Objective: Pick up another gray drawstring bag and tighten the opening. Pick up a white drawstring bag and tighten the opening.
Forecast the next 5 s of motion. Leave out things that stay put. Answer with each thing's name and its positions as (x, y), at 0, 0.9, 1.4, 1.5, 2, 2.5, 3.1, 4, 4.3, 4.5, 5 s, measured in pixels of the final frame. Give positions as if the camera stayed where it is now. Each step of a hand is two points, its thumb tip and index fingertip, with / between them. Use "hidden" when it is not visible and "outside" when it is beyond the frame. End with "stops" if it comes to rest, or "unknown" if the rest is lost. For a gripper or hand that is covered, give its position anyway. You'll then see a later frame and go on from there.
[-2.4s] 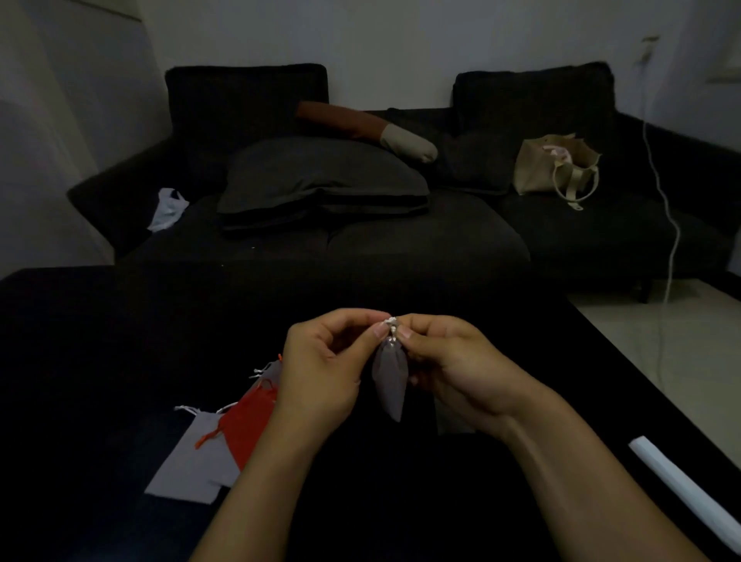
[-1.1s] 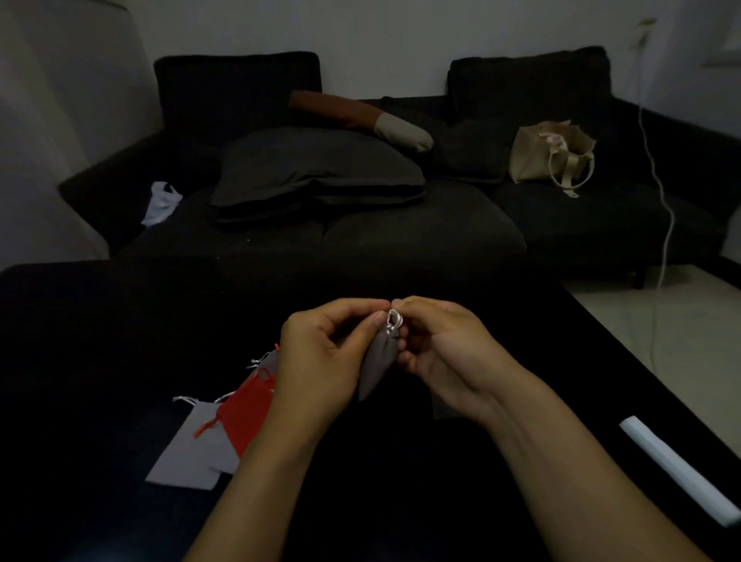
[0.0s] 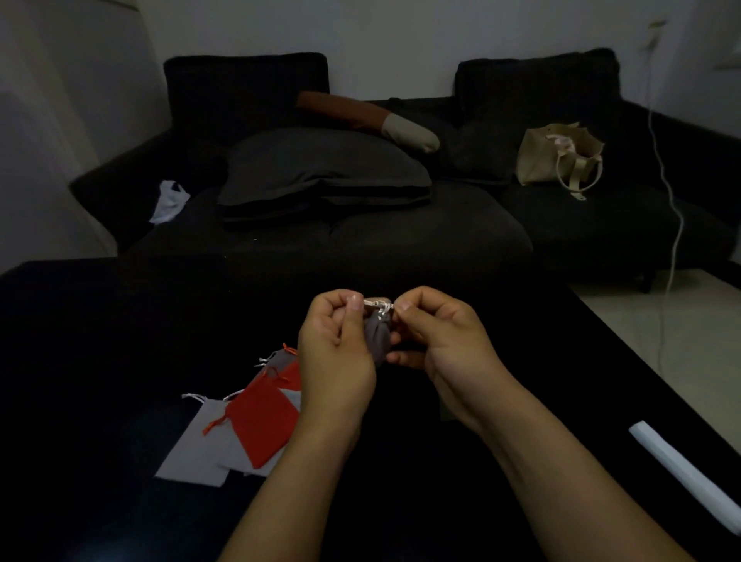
small gray drawstring bag: (376, 336) (427, 368) (436, 388) stops
white drawstring bag: (292, 399) (292, 399) (292, 399) (292, 399) (304, 392) (314, 377) (400, 347) (383, 331) (397, 350) (397, 350) (393, 410)
red drawstring bag: (262, 419) (262, 419) (274, 433) (272, 432) (270, 428) (254, 414) stops
red drawstring bag: (289, 374) (299, 382) (304, 386) (300, 385) (287, 401) stops
left hand: (353, 296)/(366, 298) (343, 365)/(314, 325) (306, 448)/(270, 385) (304, 440)/(270, 384) (256, 404)/(258, 380) (231, 407)/(220, 383) (373, 297)/(390, 307) (298, 284)/(306, 299) (355, 275)/(365, 259) (371, 289)/(358, 264) (397, 305)/(409, 287)
right hand: (391, 301)/(391, 319) (407, 368)/(429, 364) (318, 403)/(327, 371) (323, 400)/(323, 389) (312, 399)/(319, 397) (348, 336)/(344, 336) (433, 289)/(423, 279) (461, 272)/(458, 274) (461, 264)/(449, 273) (452, 263)/(437, 272) (416, 270)/(397, 275)

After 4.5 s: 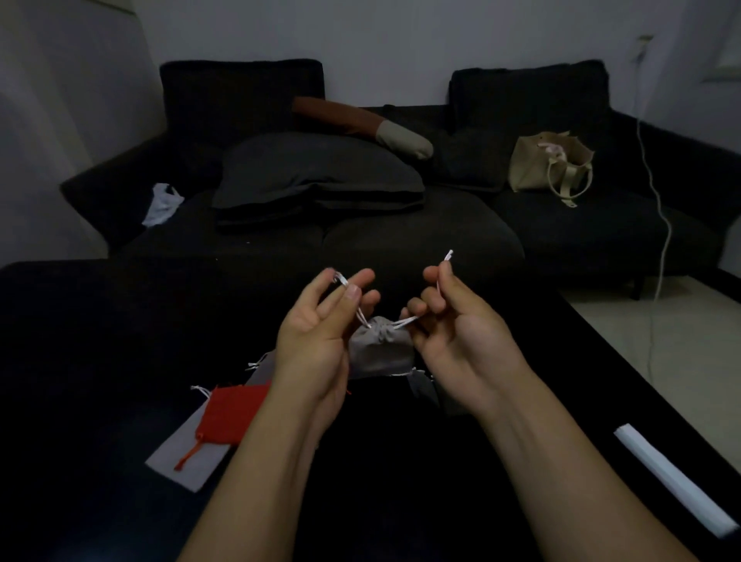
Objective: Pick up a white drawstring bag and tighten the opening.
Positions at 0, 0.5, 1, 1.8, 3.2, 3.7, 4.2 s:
white drawstring bag: (381, 350) (375, 410) (381, 386) (389, 403) (376, 386) (379, 388) (374, 308)
left hand: (356, 288)/(345, 265) (382, 305)/(394, 287) (402, 317)/(409, 310) (382, 320)/(401, 325) (387, 316)/(391, 299) (385, 298)/(403, 290) (296, 280)/(310, 287)
right hand: (437, 264)/(421, 272) (400, 270)/(381, 275) (395, 288)/(382, 291) (388, 319)/(388, 304) (392, 288)/(392, 332) (402, 290)/(394, 303) (446, 275)/(448, 274)

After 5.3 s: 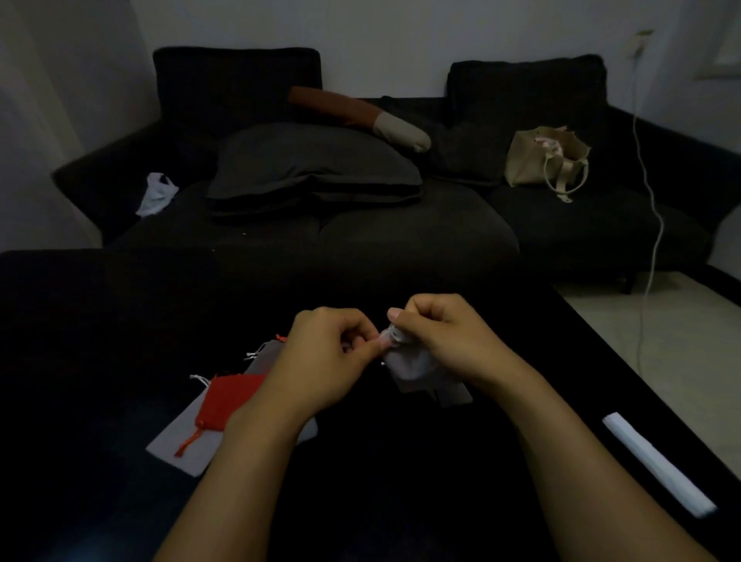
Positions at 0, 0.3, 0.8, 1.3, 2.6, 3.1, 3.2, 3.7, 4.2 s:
white drawstring bag: (411, 359) (381, 345) (378, 373) (377, 383) (384, 401) (387, 381) (401, 376) (408, 373) (372, 398)
left hand: (390, 339)/(384, 343) (379, 312)/(384, 340) (376, 302)/(394, 318) (378, 311)/(392, 318) (378, 326)/(389, 334) (361, 297)/(377, 316) (366, 298)/(384, 316) (379, 306)/(398, 330) (390, 329)/(398, 342)
right hand: (389, 311)/(403, 335) (388, 313)/(401, 341) (389, 313)/(393, 335) (388, 315)/(379, 302) (390, 320)/(381, 323) (398, 303)/(386, 295) (395, 324)/(384, 308) (391, 315)/(385, 318) (399, 317)/(399, 326)

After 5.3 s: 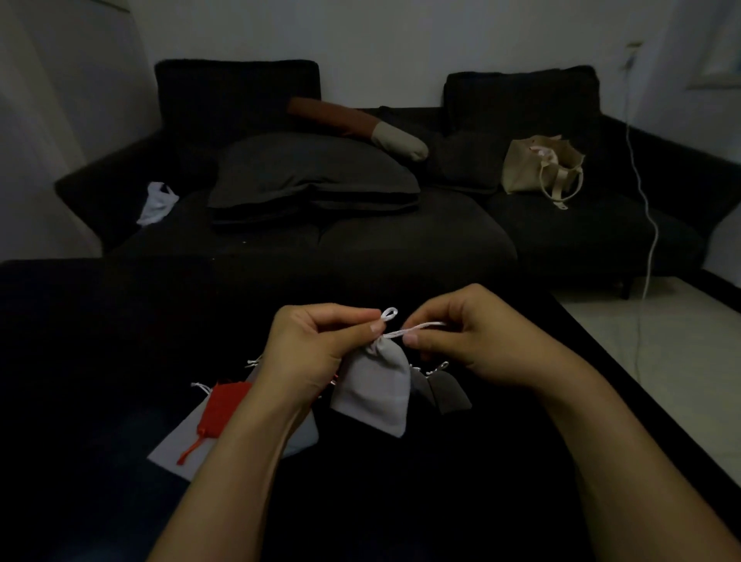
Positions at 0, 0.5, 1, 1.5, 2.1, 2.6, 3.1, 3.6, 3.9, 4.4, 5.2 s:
white drawstring bag: (374, 386) (372, 380) (371, 369) (407, 406) (388, 381) (389, 373) (388, 376) (389, 381) (383, 392) (394, 401) (384, 354)
left hand: (379, 331)/(379, 315) (381, 329)/(376, 296) (375, 325)/(374, 303) (398, 352)/(393, 298) (383, 320)/(388, 313) (378, 305)/(385, 303) (382, 316)/(377, 297) (380, 326)/(390, 308) (377, 334)/(391, 315) (391, 344)/(399, 332) (358, 304)/(366, 307)
right hand: (405, 336)/(400, 341) (375, 355)/(391, 358) (391, 335)/(389, 348) (406, 336)/(398, 330) (395, 327)/(385, 326) (388, 312)/(378, 321) (389, 317)/(371, 322) (391, 321)/(369, 334) (390, 312)/(388, 341) (385, 328)/(385, 351) (409, 297)/(406, 321)

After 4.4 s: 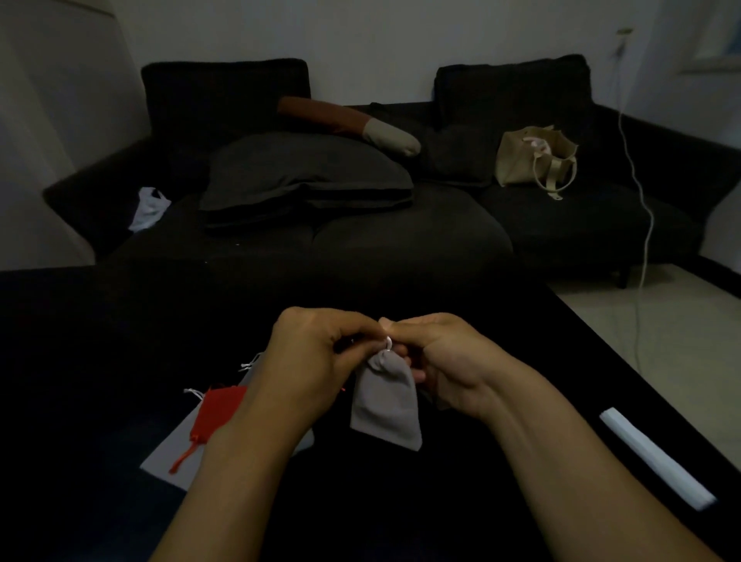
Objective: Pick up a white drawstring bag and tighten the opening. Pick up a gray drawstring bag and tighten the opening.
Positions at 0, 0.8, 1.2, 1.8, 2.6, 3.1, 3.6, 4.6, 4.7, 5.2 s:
white drawstring bag: (387, 400) (375, 353) (403, 400) (387, 417) stops
small gray drawstring bag: (256, 367) (256, 367) (256, 367) (256, 367) (262, 377) (293, 331) (369, 322) (368, 335) (380, 356) (403, 362)
red drawstring bag: (218, 414) (218, 414) (218, 414) (246, 410) (246, 430) (197, 437) stops
left hand: (382, 341)/(390, 329) (348, 303)/(356, 305) (351, 343)/(350, 323) (282, 448)/(240, 378) (270, 459)/(260, 386) (293, 356)/(273, 332) (333, 280)/(351, 274) (316, 264)/(346, 278) (347, 258)/(378, 289) (373, 280)/(401, 306)
right hand: (376, 325)/(376, 349) (399, 293)/(397, 318) (392, 377)/(386, 361) (304, 391)/(315, 344) (272, 370)/(276, 394) (312, 330)/(306, 301) (403, 281)/(389, 266) (424, 275)/(414, 279) (419, 275)/(406, 281) (406, 277)/(391, 284)

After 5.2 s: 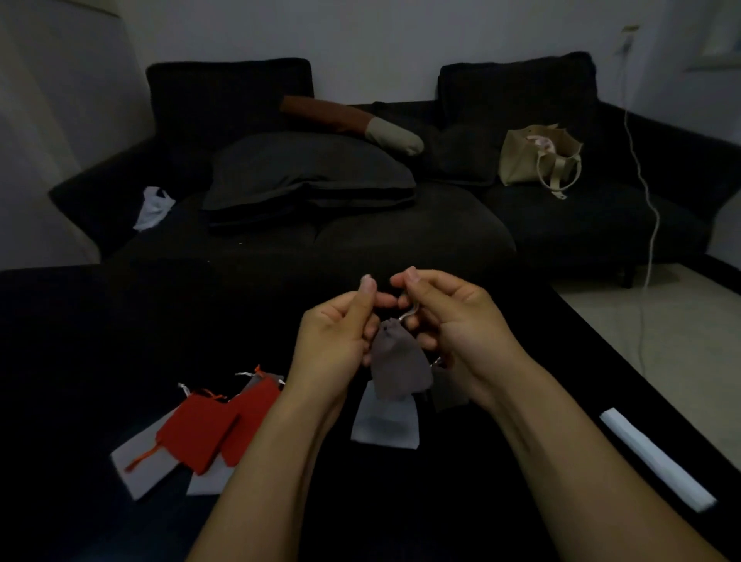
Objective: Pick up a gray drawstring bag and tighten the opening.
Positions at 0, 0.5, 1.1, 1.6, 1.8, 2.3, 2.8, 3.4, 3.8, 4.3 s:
small gray drawstring bag: (399, 360) (377, 350) (421, 397) (424, 389) (416, 378) (415, 373) (390, 369) (386, 361) (397, 352) (377, 350)
left hand: (371, 279)/(399, 305) (369, 284)/(392, 292) (401, 324)/(412, 353) (402, 307)/(421, 338) (393, 307)/(417, 330) (389, 306)/(413, 320) (396, 320)/(397, 306) (396, 306)/(400, 298) (368, 278)/(391, 286) (340, 278)/(370, 300)
right hand: (404, 275)/(389, 283) (401, 288)/(387, 293) (399, 308)/(389, 305) (409, 305)/(408, 296) (405, 308)/(405, 296) (409, 300)/(409, 289) (396, 338)/(394, 338) (392, 318)/(402, 313) (406, 301)/(399, 288) (411, 302)/(401, 321)

